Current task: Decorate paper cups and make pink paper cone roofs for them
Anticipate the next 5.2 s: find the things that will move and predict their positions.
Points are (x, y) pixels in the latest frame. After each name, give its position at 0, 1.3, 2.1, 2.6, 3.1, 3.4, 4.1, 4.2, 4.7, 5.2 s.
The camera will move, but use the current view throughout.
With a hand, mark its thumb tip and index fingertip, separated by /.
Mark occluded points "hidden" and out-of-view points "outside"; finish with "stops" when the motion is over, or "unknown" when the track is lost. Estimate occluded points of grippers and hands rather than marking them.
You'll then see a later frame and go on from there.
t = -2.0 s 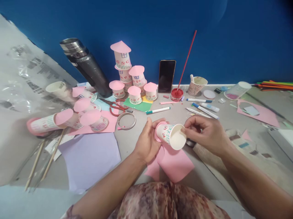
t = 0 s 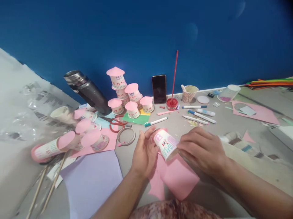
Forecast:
decorated white paper cup: (166, 145) (168, 146) (171, 142) (172, 141) (173, 137) (172, 135) (171, 136) (172, 134) (192, 127) (183, 134)
pink paper cone roof: (157, 134) (156, 139) (157, 139) (157, 140) (158, 135) (159, 133) (159, 130) (159, 127) (174, 127) (164, 138)
left hand: (143, 128)/(156, 127) (149, 128)/(161, 132) (156, 133)/(159, 130) (157, 134)/(159, 130) (159, 135)/(163, 132) (156, 132)/(164, 135) (151, 130)/(168, 139) (154, 133)/(168, 139) (155, 139)/(158, 126) (160, 155)/(155, 127)
right hand: (181, 145)/(179, 150) (183, 137)/(185, 143) (181, 134)/(185, 137) (182, 134)/(186, 136) (182, 131)/(187, 134) (183, 130)/(186, 133) (187, 131)/(188, 135) (187, 130)/(189, 132) (184, 124)/(181, 123) (178, 136)/(174, 129)

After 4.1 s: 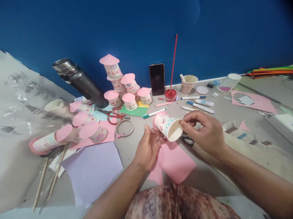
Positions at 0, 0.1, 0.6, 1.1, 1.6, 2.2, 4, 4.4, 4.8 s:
decorated white paper cup: (168, 127) (169, 124) (190, 117) (181, 124) (179, 123) (180, 122) (188, 122) (182, 122) (180, 120)
pink paper cone roof: (157, 120) (157, 118) (171, 118) (162, 128) (162, 127) (162, 125) (169, 125) (163, 121) (162, 119)
left hand: (149, 121)/(165, 129) (151, 123)/(166, 130) (152, 129)/(156, 117) (158, 144)/(152, 117) (168, 150)/(159, 120) (175, 156)/(163, 125) (171, 163)/(156, 118) unknown
right hand: (184, 121)/(185, 125) (185, 119)/(187, 122) (182, 114)/(179, 113) (175, 126)/(172, 120) (175, 126)/(172, 119) (174, 125)/(170, 119) (177, 122)/(174, 116) (176, 117)/(173, 111) (174, 118)/(173, 110)

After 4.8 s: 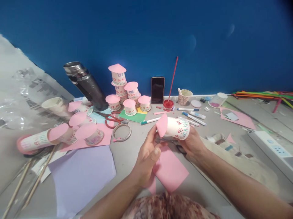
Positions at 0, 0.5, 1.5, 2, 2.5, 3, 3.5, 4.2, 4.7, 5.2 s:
decorated white paper cup: (177, 128) (171, 129) (167, 132) (171, 124) (163, 127) (163, 132) (171, 140) (171, 114) (143, 94) (97, 109)
pink paper cone roof: (162, 125) (159, 125) (159, 125) (165, 114) (161, 115) (165, 121) (171, 127) (177, 106) (147, 84) (95, 96)
left hand: (159, 148)/(161, 122) (154, 138)/(164, 129) (157, 139)/(154, 123) (163, 139)/(165, 141) (157, 134)/(155, 140) (157, 133)/(155, 141) (163, 139)/(158, 145) (158, 136)/(159, 139) (169, 158)/(173, 152) (137, 166)/(143, 165)
right hand: (172, 126)/(171, 118) (180, 124)/(181, 125) (179, 129)/(178, 132) (183, 128)/(182, 131) (172, 138)/(169, 138) (180, 127)/(175, 120) (182, 138)/(168, 123) (172, 115)/(173, 104) (142, 94)/(145, 86) (91, 104)/(97, 97)

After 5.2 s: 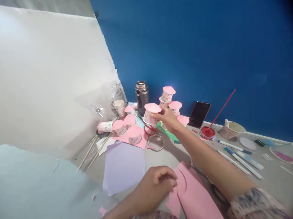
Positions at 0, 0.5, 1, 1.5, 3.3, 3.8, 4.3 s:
decorated white paper cup: (151, 117) (127, 117) (128, 118) (127, 117) hidden hidden (138, 112)
pink paper cone roof: (152, 108) (124, 109) (125, 110) (125, 109) hidden hidden (136, 105)
left hand: (175, 183)/(178, 184) (160, 181)/(162, 182) (157, 179)/(157, 179) (158, 176)/(158, 178) unknown
right hand: (150, 114)/(151, 108) (123, 116)/(127, 109) (124, 116)/(128, 111) (128, 118)/(130, 109) (224, 151)/(221, 154) (228, 149)/(225, 154) (223, 152)/(221, 156)

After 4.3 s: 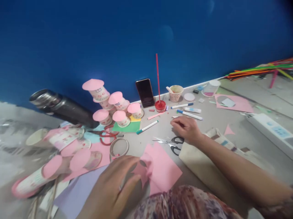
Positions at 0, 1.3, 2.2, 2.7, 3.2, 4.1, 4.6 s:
black-handled scissors: (171, 143) (172, 142) (172, 139) (165, 148) (168, 146) (171, 129) (164, 142)
pink paper sheet with cut-outs: (161, 168) (160, 159) (136, 151) (110, 149) (100, 182) (157, 151) (158, 150)
left hand: (134, 179)/(136, 167) (145, 175)/(145, 167) (121, 166)/(118, 158) (109, 173)/(108, 172) (90, 173)/(91, 165) (141, 162)/(148, 150) (156, 185)/(158, 172)
right hand: (172, 123)/(173, 126) (180, 145)/(182, 144) (180, 140)/(176, 141) (173, 157)/(172, 157) (176, 151)/(179, 151) (174, 133)/(177, 136) (169, 146)/(168, 147)

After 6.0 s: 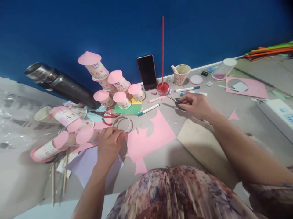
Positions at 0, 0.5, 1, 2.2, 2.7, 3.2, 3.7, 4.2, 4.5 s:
black-handled scissors: (176, 102) (174, 101) (174, 102) (172, 108) (172, 108) (171, 109) (172, 109) (172, 110) (175, 111)
metal bangle rings: (122, 125) (170, 132) (169, 129) (176, 129) (180, 129) (180, 130) (180, 130) (180, 129) (159, 131)
left hand: (124, 133)/(127, 133) (160, 141)/(163, 143) (161, 141)/(162, 142) (157, 140)/(161, 137) (156, 140)/(162, 137) (156, 139)/(162, 138) (157, 139)/(162, 137) (155, 140)/(161, 137) (162, 146)/(166, 145)
right hand: (180, 105)/(180, 105) (179, 106)/(179, 105) (179, 107)/(179, 106) (179, 111)/(178, 111) stops

